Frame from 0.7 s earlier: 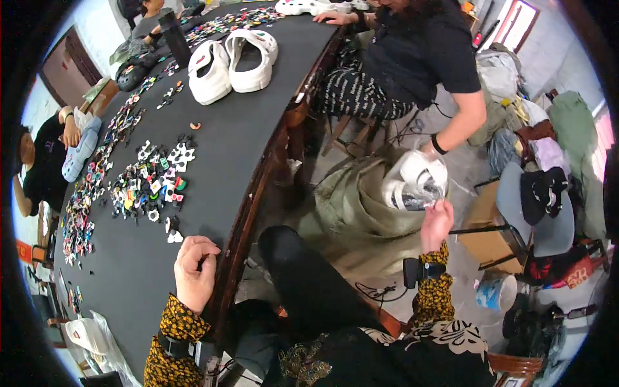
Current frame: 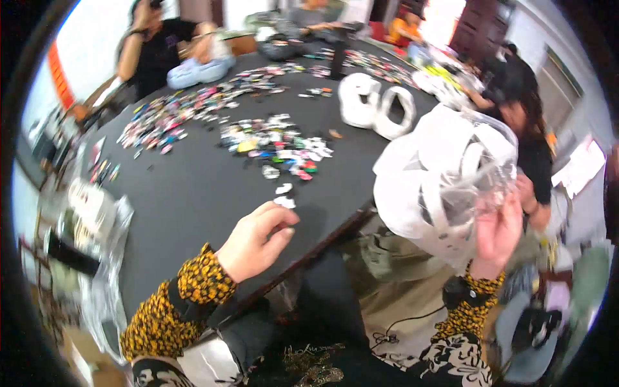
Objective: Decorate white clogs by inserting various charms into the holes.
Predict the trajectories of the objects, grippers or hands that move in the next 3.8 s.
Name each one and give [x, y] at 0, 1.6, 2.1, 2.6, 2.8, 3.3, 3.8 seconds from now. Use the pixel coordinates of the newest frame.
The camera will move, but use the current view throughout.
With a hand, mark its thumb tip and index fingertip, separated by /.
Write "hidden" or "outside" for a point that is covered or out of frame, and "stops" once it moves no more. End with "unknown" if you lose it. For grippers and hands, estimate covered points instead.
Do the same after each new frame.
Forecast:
pair of white clogs with colorful charms: [440, 176] [169, 208] [176, 201] [194, 202] [197, 196] [198, 198] [207, 210]
clear plastic shoe bag with barcode: [450, 186] [171, 215] [179, 208] [190, 204] [193, 204] [206, 204] [215, 211]
left hand: [285, 233]/[290, 222] [152, 242]/[150, 238] [190, 268]/[186, 262] [211, 276]/[209, 268] [195, 256]/[195, 248] [161, 186]/[162, 183] [173, 183]/[175, 188]
right hand: [508, 199]/[508, 182] [215, 246]/[201, 234] [230, 209]/[225, 193] [213, 225]/[220, 200] [217, 216]/[221, 187] [221, 215]/[224, 200] [239, 218]/[239, 209]

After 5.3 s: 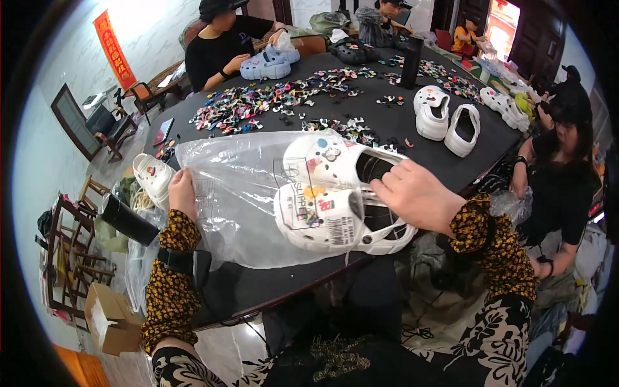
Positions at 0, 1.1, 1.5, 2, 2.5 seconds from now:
pair of white clogs with colorful charms: [343, 193] [347, 185] [343, 188] [360, 189] [332, 158]
clear plastic shoe bag with barcode: [263, 198] [275, 179] [274, 177] [252, 178] [233, 170]
left hand: [190, 166]/[196, 164] [273, 220]/[272, 190] [256, 211]/[261, 195] [219, 204]/[222, 188] [237, 203]/[253, 177]
right hand: [389, 196]/[381, 187] [386, 177]/[385, 173] [385, 183]/[382, 179] [401, 180]/[395, 173] [406, 149]/[397, 136]

